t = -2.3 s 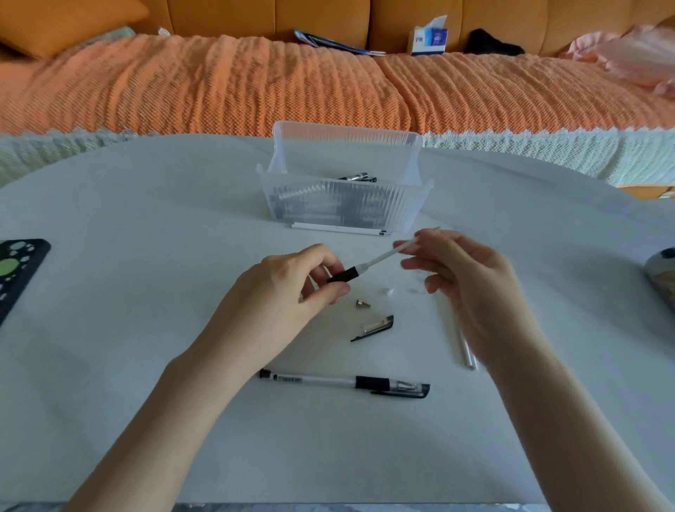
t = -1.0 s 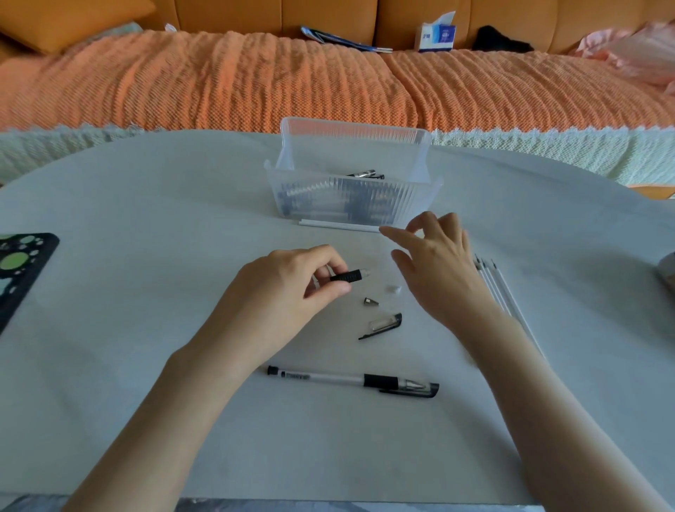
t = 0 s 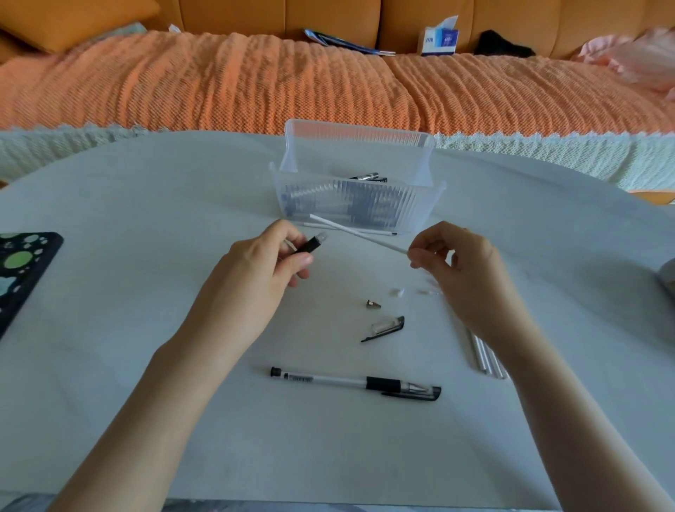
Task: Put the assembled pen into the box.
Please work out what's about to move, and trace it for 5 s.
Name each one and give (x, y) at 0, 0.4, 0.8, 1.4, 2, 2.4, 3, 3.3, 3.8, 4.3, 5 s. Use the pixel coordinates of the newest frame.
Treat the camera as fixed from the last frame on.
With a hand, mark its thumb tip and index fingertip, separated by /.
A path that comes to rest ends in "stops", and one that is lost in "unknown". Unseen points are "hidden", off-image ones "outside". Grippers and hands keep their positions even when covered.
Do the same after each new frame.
clear pen with black grip: (303, 249) (295, 244) (292, 247) (314, 280) (324, 280) (328, 288) (330, 291) (328, 287) (338, 292) (322, 279) (341, 284)
white ink refill: (364, 235) (370, 241) (372, 250) (365, 278) (369, 276) hidden hidden hidden hidden hidden hidden
left hand: (306, 256)/(304, 255) (298, 251)/(298, 249) (300, 254)/(298, 247) (340, 287)/(339, 279) (363, 288)/(362, 272) (379, 287)/(365, 277) (377, 280)/(374, 285) (376, 278)/(374, 286) (378, 286)/(369, 287) (369, 284)/(372, 296) (381, 282)/(373, 280)
right hand: (412, 253)/(410, 257) (420, 257)/(419, 261) (422, 264)/(420, 266) (375, 280)/(374, 271) (379, 272)/(378, 278) (375, 282)/(374, 288) (382, 276)/(380, 280) (382, 274)/(381, 278) (379, 289)/(378, 293) (382, 275)/(377, 277) (381, 286)/(380, 293)

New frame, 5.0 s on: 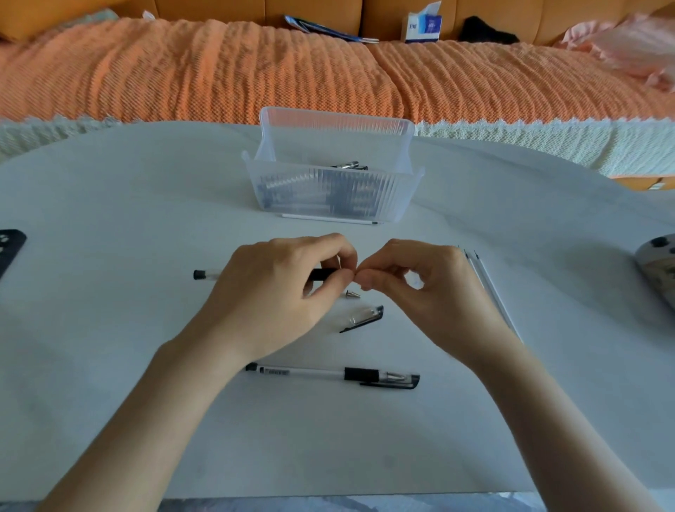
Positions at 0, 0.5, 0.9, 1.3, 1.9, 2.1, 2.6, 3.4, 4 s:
clear pen with black grip: (314, 274) (297, 278) (257, 259) (277, 270) (288, 277) (288, 276) (289, 277) (297, 281) (299, 280)
silver cone pen tip: (352, 295) (352, 295) (352, 295) (352, 295) (352, 295) (352, 295) (350, 294) (345, 275) (347, 275)
left hand: (354, 271)/(348, 269) (350, 278)/(352, 284) (307, 258)/(305, 260) (322, 262)/(319, 267) (331, 273)/(326, 274) (331, 273)/(327, 273) (328, 278)/(330, 272) (341, 285)/(341, 274) (346, 285)/(341, 272)
right hand: (357, 275)/(356, 283) (359, 269)/(356, 270) (407, 250)/(402, 251) (395, 287)/(397, 283) (408, 287)/(401, 278) (406, 287)/(400, 276) (349, 296)/(347, 288) (346, 276)/(347, 276) (346, 272)/(348, 285)

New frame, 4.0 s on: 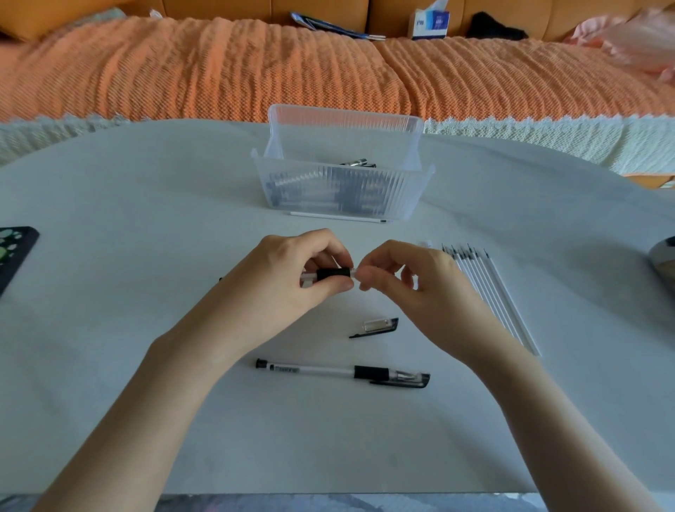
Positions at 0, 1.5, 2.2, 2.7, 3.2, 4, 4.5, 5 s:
clear pen with black grip: (309, 278) (296, 266) (287, 259) (288, 261) (297, 270) (300, 263) (320, 153) (341, 163)
clear pen cap with black clip: (377, 327) (377, 327) (373, 328) (398, 266) (381, 268) (371, 260) (378, 150) (358, 158)
silver cone pen tip: (358, 273) (366, 265) (357, 254) (364, 256) hidden hidden hidden hidden
left hand: (356, 283)/(351, 270) (348, 268)/(351, 273) (331, 261)/(334, 256) (333, 264)/(338, 258) (343, 276)/(356, 274) (342, 267)/(352, 262) (341, 155)/(353, 143) (356, 137)/(363, 144)
right hand: (356, 270)/(358, 283) (364, 262)/(369, 272) (373, 335)/(368, 311) (393, 275)/(398, 261) (375, 280)/(380, 268) (366, 276)/(372, 256) (370, 270)/(363, 273) (371, 272)/(363, 277)

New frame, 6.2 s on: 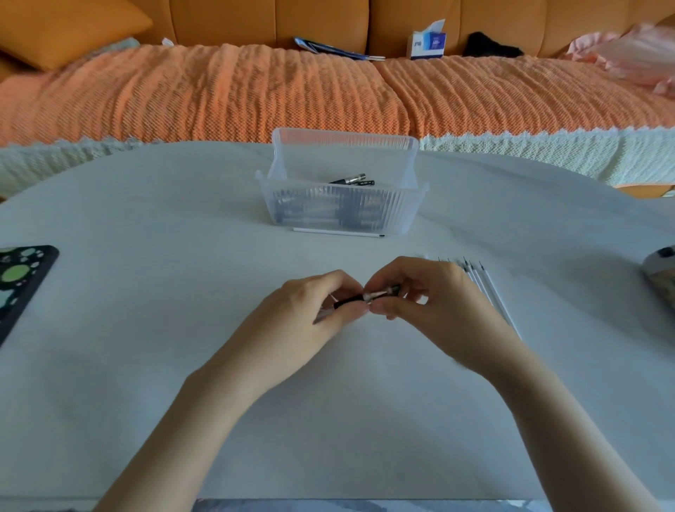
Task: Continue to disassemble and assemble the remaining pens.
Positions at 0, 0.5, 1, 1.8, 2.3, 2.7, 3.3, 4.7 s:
clear pen with black grip: (325, 311) (321, 301) (308, 293) (311, 295) (312, 294) (309, 294) (291, 281) (318, 290)
clear pen cap with black clip: (382, 293) (381, 295) (381, 297) (368, 328) stops
silver cone pen tip: hidden hidden (348, 282) (364, 297) (368, 291) (371, 288) (365, 298) (364, 314)
white ink refill: hidden hidden hidden hidden hidden hidden (344, 261) (464, 276)
left hand: (365, 307)/(363, 306) (371, 292)/(365, 309) (354, 302)/(336, 283) (353, 309)/(352, 297) (352, 311)/(343, 275) (351, 307)/(339, 285) (319, 275)/(337, 267) (342, 294)/(356, 287)
right hand: (373, 304)/(368, 297) (367, 306)/(364, 300) (371, 299)/(370, 295) (364, 296)/(363, 303) (366, 292)/(367, 294) (367, 292)/(369, 290) (363, 300)/(365, 302) (462, 252)/(456, 261)

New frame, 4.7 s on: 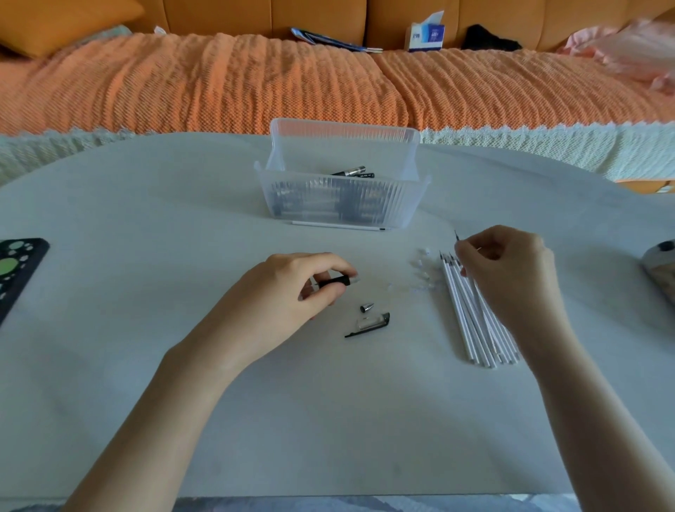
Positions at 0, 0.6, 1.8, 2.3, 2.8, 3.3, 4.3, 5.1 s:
clear pen with black grip: (320, 284) (312, 276) (285, 235) (283, 232) (269, 251) (305, 277) (297, 278) (303, 284)
white ink refill: (339, 226) (339, 226) (357, 232) (359, 236) (361, 252) (356, 265) hidden hidden
left hand: (343, 288)/(358, 281) (333, 277)/(350, 270) (287, 237)/(302, 227) (285, 235)/(304, 223) (294, 256)/(315, 245) (339, 278)/(357, 264) (337, 272)/(334, 273) (338, 281)/(343, 280)
right hand: (465, 246)/(458, 254) (400, 245)/(390, 219) (411, 247)/(409, 251) (412, 251)/(409, 254) (417, 259)/(412, 261) (382, 270)/(374, 249) (405, 287)/(404, 284) (361, 309)/(354, 306)

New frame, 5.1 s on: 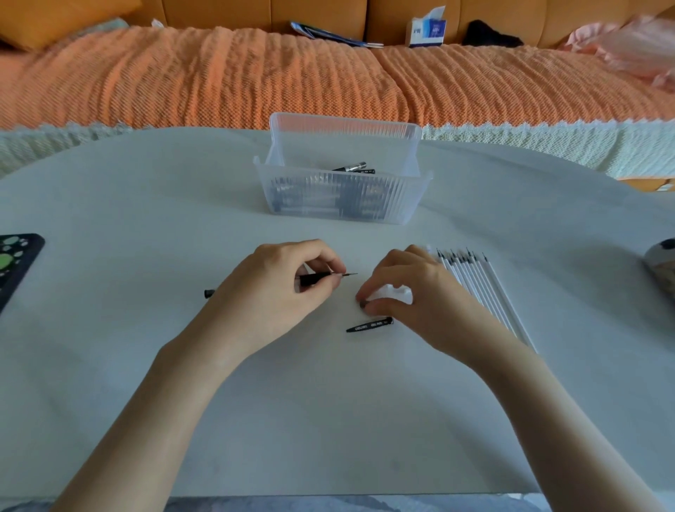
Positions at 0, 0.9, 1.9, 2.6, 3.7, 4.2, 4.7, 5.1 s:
clear pen with black grip: (303, 281) (313, 285) (314, 283) (305, 270) (310, 283) (312, 282) (311, 277) (315, 272)
clear pen cap with black clip: (372, 324) (372, 324) (372, 324) (372, 324) (385, 279) (382, 280) (380, 274) (378, 265)
silver cone pen tip: (364, 304) (359, 277) (364, 280) (371, 266) hidden hidden hidden hidden
left hand: (339, 278)/(344, 277) (356, 285)/(354, 272) (358, 291)/(350, 279) (343, 278)/(341, 268) (349, 290)/(350, 284) (348, 289)/(351, 288) (351, 282)/(350, 281) (349, 275)/(349, 270)
right hand: (361, 306)/(354, 303) (360, 276)/(356, 280) (361, 279)/(364, 283) (378, 261)/(380, 276) (377, 286)/(382, 277) (374, 289)/(380, 281) (374, 282)/(378, 275) (376, 273)/(380, 253)

